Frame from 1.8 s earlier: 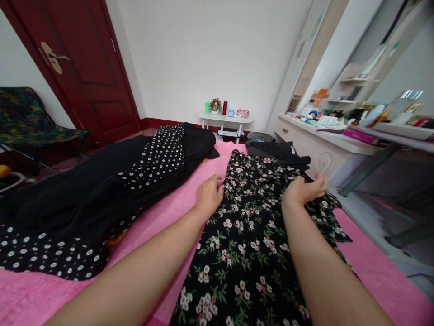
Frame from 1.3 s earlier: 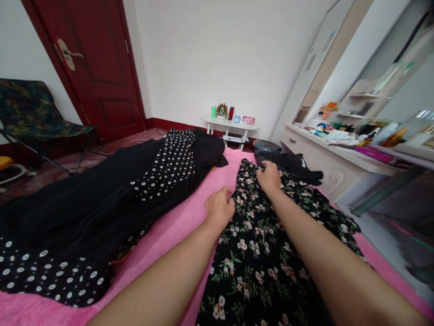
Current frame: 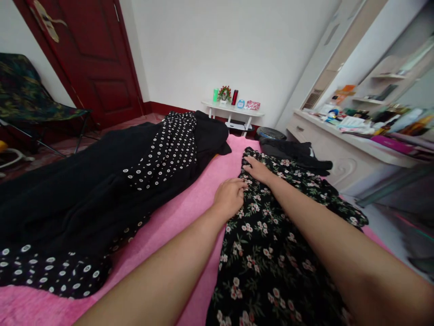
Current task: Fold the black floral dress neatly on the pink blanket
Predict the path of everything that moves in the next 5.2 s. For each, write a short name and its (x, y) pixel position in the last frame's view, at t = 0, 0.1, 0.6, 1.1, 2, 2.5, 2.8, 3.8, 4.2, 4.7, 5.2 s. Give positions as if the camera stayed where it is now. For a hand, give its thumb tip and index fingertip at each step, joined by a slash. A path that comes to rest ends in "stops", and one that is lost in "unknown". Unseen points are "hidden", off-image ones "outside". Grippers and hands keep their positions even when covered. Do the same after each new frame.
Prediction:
black floral dress: (278, 226) (279, 230) (290, 248) (303, 263) (300, 257) (294, 240) (291, 232) (303, 246) (295, 236) stops
left hand: (241, 189)/(250, 188) (239, 189)/(248, 187) (248, 210)/(253, 200) outside (280, 215)/(286, 212) (268, 208)/(264, 193) stops
right hand: (244, 166)/(244, 158) (248, 176)/(246, 166) (281, 235)/(263, 220) (278, 228)/(263, 214) (294, 224)/(286, 213) (326, 198)/(315, 188) (325, 190)/(334, 189) (345, 271)/(335, 267) (299, 187)/(300, 191) (299, 175)/(300, 180) (296, 169)/(293, 170)

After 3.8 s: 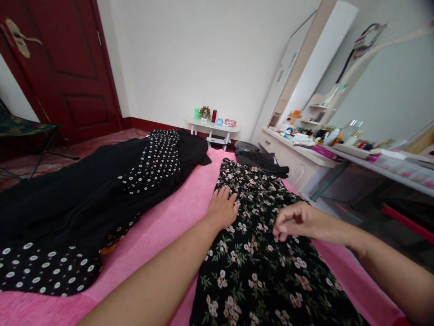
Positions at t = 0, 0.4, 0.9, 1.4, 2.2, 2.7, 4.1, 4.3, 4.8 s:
black floral dress: (263, 226) (262, 225) (261, 223) (260, 223) (257, 227) (262, 231) (255, 229) stops
left hand: (239, 204)/(237, 193) (240, 204)/(237, 193) (240, 203)/(237, 193) (239, 203)/(237, 193) (227, 200)/(229, 182) (230, 201)/(235, 195) (217, 191)/(224, 187) (216, 191)/(223, 189) (222, 192)/(227, 188)
right hand: (281, 231)/(279, 233) (263, 187)/(265, 190) (263, 177)/(264, 182) (259, 172)/(257, 173) (242, 209)/(244, 212) (285, 226)/(289, 230) (246, 205)/(244, 203) (245, 205)/(246, 204) (254, 250)/(245, 240)

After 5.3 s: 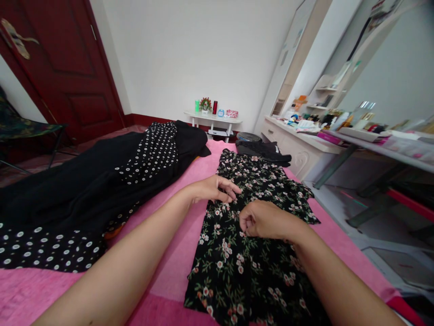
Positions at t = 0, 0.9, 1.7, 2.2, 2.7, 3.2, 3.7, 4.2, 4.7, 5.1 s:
black floral dress: (254, 217) (253, 217) (253, 209) (250, 212) (252, 209) stops
left hand: (231, 202)/(241, 194) (229, 194)/(237, 190) (234, 158)/(237, 154) (234, 158)/(235, 157) (241, 152)/(234, 156) (232, 160)/(236, 158) (235, 142)/(235, 145) (234, 143)/(228, 136) (242, 168)/(238, 160) (240, 179)/(238, 172)
right hand: (253, 230)/(246, 235) (233, 206)/(230, 191) (234, 201)/(230, 192) unknown

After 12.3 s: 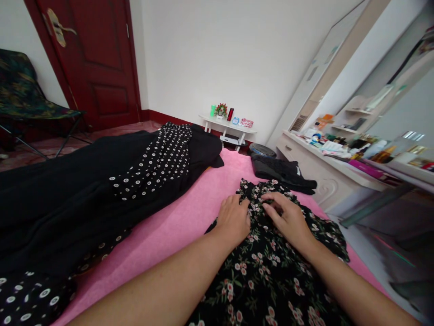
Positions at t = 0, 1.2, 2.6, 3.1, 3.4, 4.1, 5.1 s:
black floral dress: (271, 249) (277, 244) (272, 251) (270, 257) (275, 258) (253, 246) (249, 232)
left hand: (248, 214)/(250, 204) (263, 230)/(275, 225) (249, 214)/(257, 216) (247, 214)/(255, 215) (240, 190)/(240, 183) (217, 197)/(220, 190) (228, 172)/(225, 162)
right hand: (266, 206)/(261, 199) (276, 171)/(277, 170) (274, 206)/(274, 204) (303, 244)/(299, 245) (336, 182)/(327, 194) (275, 234)/(270, 230) (296, 206)/(301, 199)

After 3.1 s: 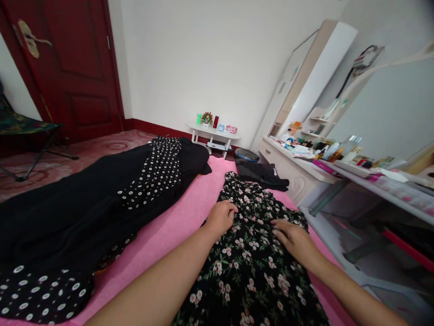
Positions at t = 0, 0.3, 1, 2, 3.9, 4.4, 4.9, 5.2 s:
black floral dress: (252, 244) (253, 243) (238, 238) (236, 228) (251, 267) (255, 274) (240, 259) (226, 246)
left hand: (232, 212)/(239, 212) (225, 193)/(225, 187) (207, 200)/(209, 194) (215, 178)/(213, 169) (149, 269)/(192, 262) (152, 307)/(154, 325) (181, 232)/(190, 241) (194, 203)/(201, 193)
right hand: (275, 230)/(273, 232) (287, 181)/(285, 189) (253, 224)/(250, 222) (272, 202)/(276, 195) unknown

